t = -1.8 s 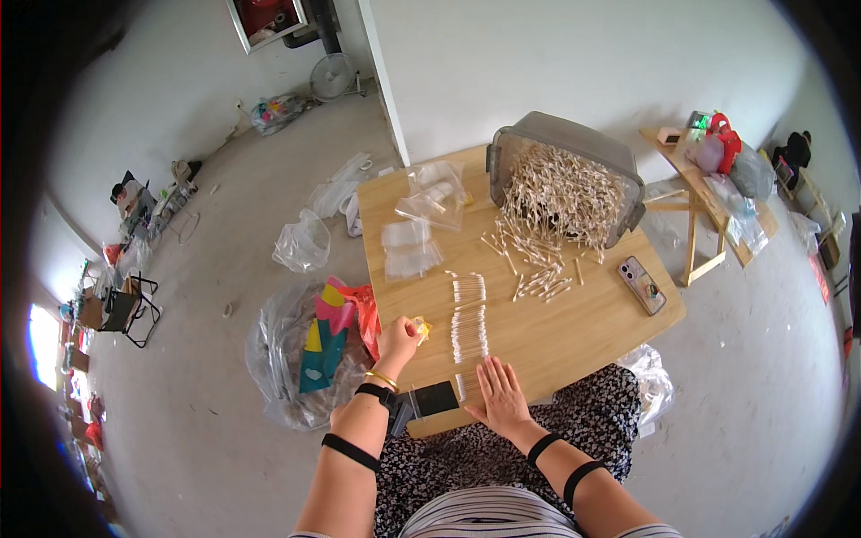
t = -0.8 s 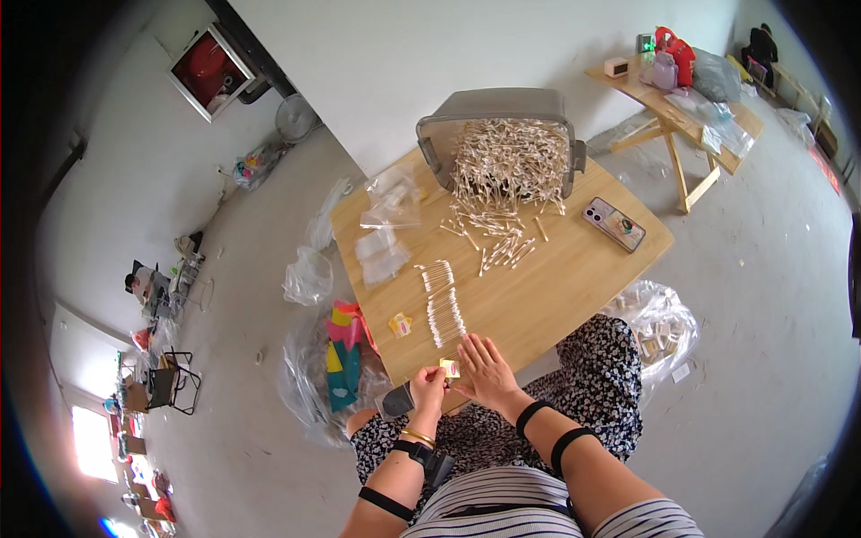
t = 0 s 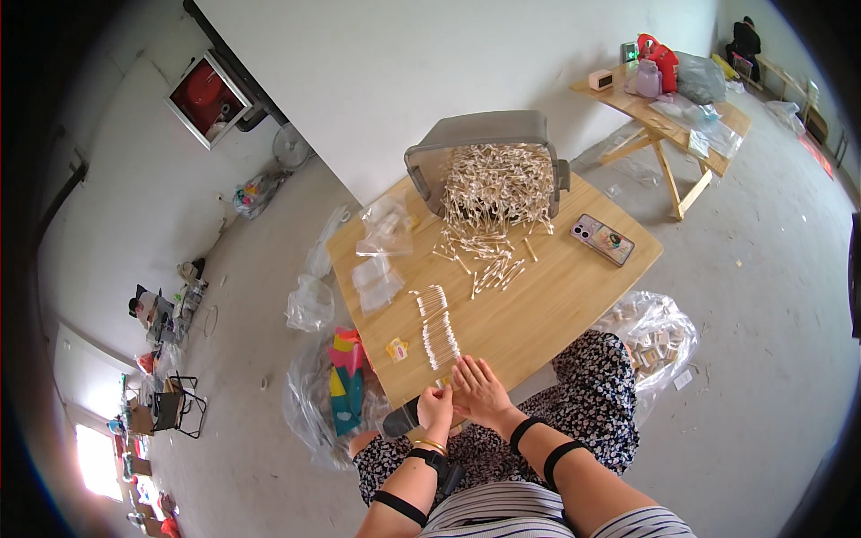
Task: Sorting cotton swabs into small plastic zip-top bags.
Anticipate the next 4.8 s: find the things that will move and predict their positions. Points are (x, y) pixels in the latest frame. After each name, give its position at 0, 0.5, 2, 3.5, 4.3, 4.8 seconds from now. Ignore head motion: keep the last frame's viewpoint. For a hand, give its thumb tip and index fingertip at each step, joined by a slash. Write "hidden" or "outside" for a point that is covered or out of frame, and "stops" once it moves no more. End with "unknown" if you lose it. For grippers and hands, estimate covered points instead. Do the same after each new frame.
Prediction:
yellow paper label: (439, 386) hidden hidden (400, 424) stops
first bunch of cotton swabs: hidden (444, 392) (414, 416) hidden hidden hidden
left hand: (447, 386)/(440, 396) (419, 397)/(412, 397) (407, 411)/(396, 410) (459, 394)/(430, 370) (475, 386)/(444, 357) (472, 385)/(445, 354)
right hand: (451, 406)/(455, 366) (452, 410)/(450, 369) (421, 430)/(420, 392) (452, 354)/(445, 343) (485, 363)/(479, 341) (481, 374)/(480, 346)

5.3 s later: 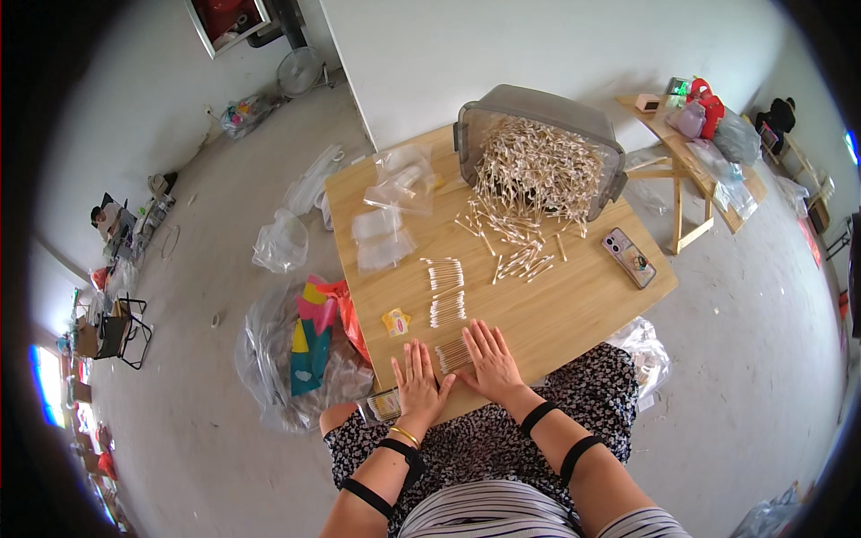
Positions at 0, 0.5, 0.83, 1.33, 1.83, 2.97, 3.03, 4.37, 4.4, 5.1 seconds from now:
second bunch of cotton swabs: (452, 355) (448, 358) (452, 355) (432, 378) (416, 394) hidden hidden hidden hidden hidden
third bunch of cotton swabs: (447, 308) (447, 308) (447, 308) (447, 308) (447, 308) (447, 308) (447, 308) (453, 326) (454, 327) (450, 339)
left hand: (455, 374)/(421, 344) (463, 374)/(429, 344) (394, 388)/(366, 367) (378, 378)/(356, 370) (370, 387)/(382, 403) (345, 396)/(353, 398) (342, 395)/(347, 395) (460, 345)/(441, 310) (461, 345)/(442, 309) (465, 364)/(440, 326)
right hand: (457, 372)/(466, 329) (449, 374)/(455, 334) (448, 375)/(456, 333) (432, 394)/(436, 356) (425, 405)/(419, 373) (440, 366)/(443, 335) (450, 342)/(453, 313) (466, 319)/(455, 309) (469, 318)/(457, 307) (495, 354)/(492, 333)

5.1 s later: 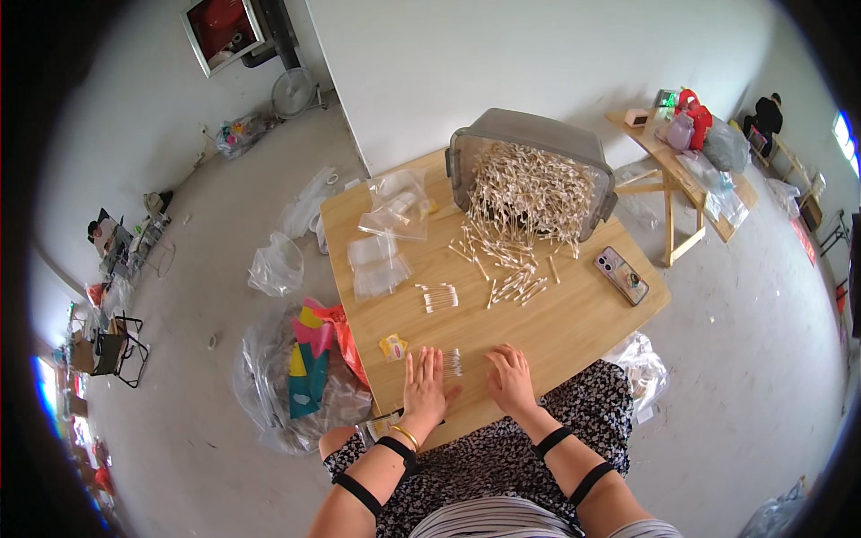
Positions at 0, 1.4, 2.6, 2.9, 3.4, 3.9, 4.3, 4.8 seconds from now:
small clear zip-top bag: (373, 430) (373, 430) (373, 430) (373, 430) (373, 430) (391, 427) (387, 427) (394, 424)
third bunch of cotton swabs: (448, 362) (437, 373) (436, 377) (442, 377) (429, 402) (417, 415) (408, 419) hidden
left hand: (463, 386)/(438, 349) (451, 388)/(423, 358) (454, 391)/(418, 363) (456, 391)/(428, 361) (368, 412)/(361, 409) (362, 410)/(383, 420) (358, 412)/(374, 424) (360, 411)/(366, 418)
right hand: (492, 375)/(489, 355) (442, 393)/(442, 355) (444, 394)/(446, 356) (442, 394)/(445, 357) (434, 417)/(435, 379) (423, 427)/(413, 398) (411, 438)/(414, 394) (406, 437)/(407, 397)

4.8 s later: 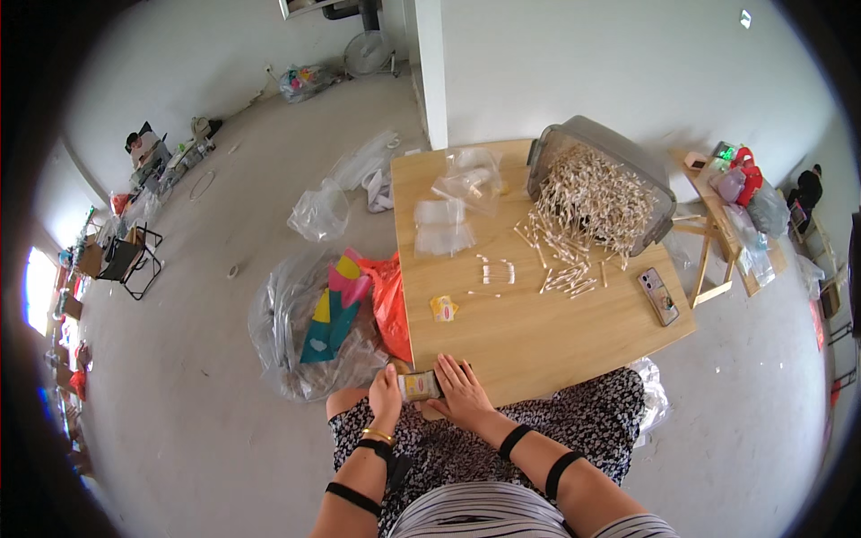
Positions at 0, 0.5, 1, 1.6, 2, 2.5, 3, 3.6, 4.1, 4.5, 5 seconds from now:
fourth bunch of cotton swabs: (498, 273) (498, 273) (495, 275) (490, 290) (491, 330) (499, 330) (500, 328) (500, 328) (500, 328) (486, 332) (492, 335)
single cotton swab: (491, 258) (491, 258) (491, 258) (491, 258) (491, 258) (491, 258) (491, 258) (491, 298) (473, 321) hidden hidden
left hand: (387, 366)/(388, 375) (458, 366)/(455, 360) (487, 374)/(488, 364) (488, 375)/(488, 364) (502, 358)/(487, 321) (502, 355)/(483, 316) (512, 341)/(499, 300) (487, 299)/(488, 298) (467, 341)/(463, 321) (486, 355)/(476, 322) unknown
right hand: (428, 401)/(439, 361) (487, 308)/(488, 298) (501, 280)/(501, 271) (494, 288)/(492, 287) (497, 323)/(494, 320) (524, 346)/(530, 328) (520, 347)/(527, 327) (515, 348)/(523, 328) (506, 349)/(515, 327) (495, 329)/(497, 325) (499, 328)/(498, 325)

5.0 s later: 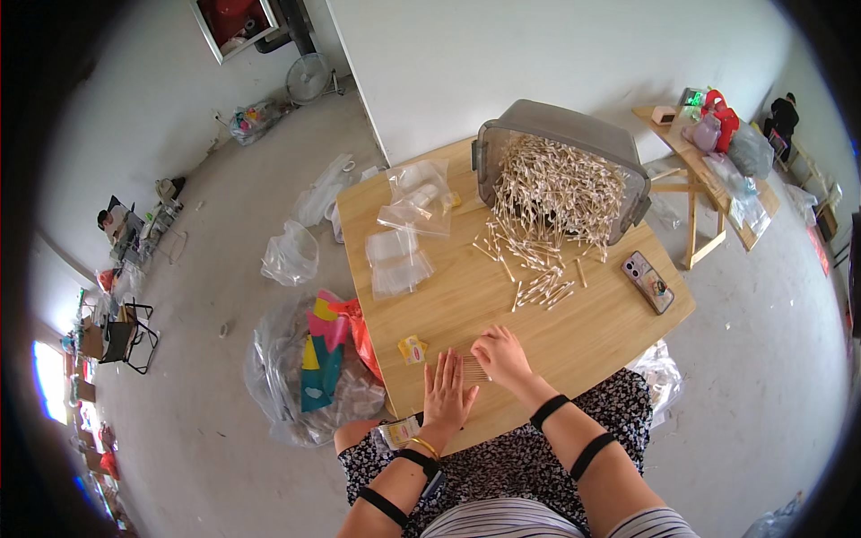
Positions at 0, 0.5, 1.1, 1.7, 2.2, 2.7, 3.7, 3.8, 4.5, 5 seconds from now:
fourth bunch of cotton swabs: (470, 369) (463, 369) (448, 393) (428, 423) (426, 423) hidden hidden hidden hidden hidden
right hand: (479, 353)/(479, 350) (468, 386)/(480, 348) (451, 410)/(459, 367) (433, 437)/(432, 399) (435, 439)/(438, 397) (433, 429)/(428, 400) (433, 429)/(424, 421) (432, 428)/(423, 420) (427, 407)/(424, 397) (430, 420)/(427, 413)

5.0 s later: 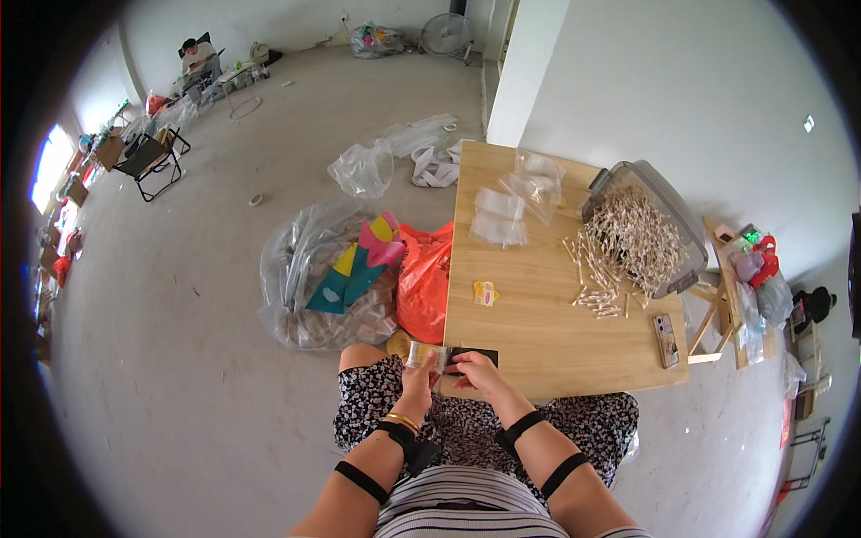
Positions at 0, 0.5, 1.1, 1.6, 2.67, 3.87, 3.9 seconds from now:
small clear zip-top bag: (426, 358) (384, 343) (494, 384) (527, 411) (531, 408) (498, 371) (496, 371)
left hand: (431, 352)/(427, 352) (383, 337)/(382, 334) (491, 388)/(493, 370) (523, 408)/(526, 392) (525, 389)/(523, 380) (496, 361)/(487, 359) (495, 360)/(486, 360)
right hand: (455, 364)/(451, 358) (406, 353)/(407, 344) (512, 373)/(512, 366) (536, 414)/(531, 401) (548, 386)/(549, 379) (507, 360)/(511, 361) (506, 360)/(510, 361)

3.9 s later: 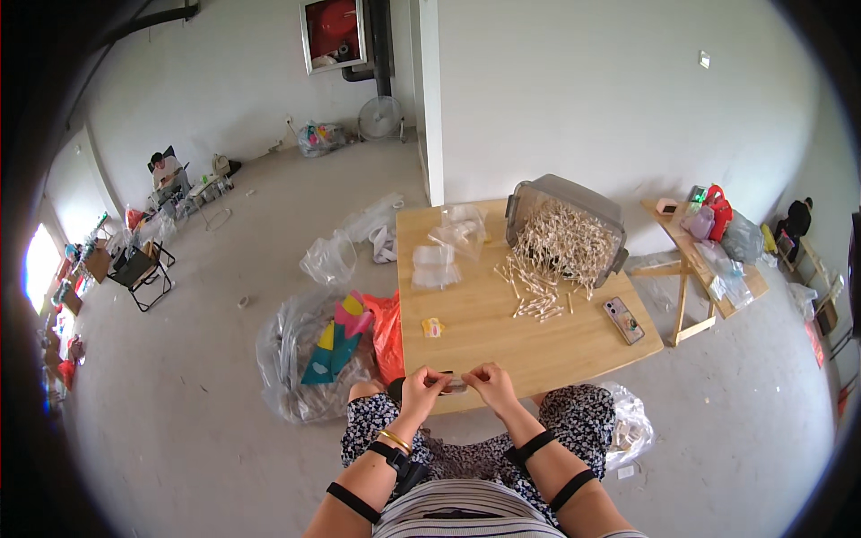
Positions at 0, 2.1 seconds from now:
left hand: (451, 377)/(444, 379) (465, 392)/(460, 378)
right hand: (464, 376)/(470, 377) (466, 396)/(462, 383)

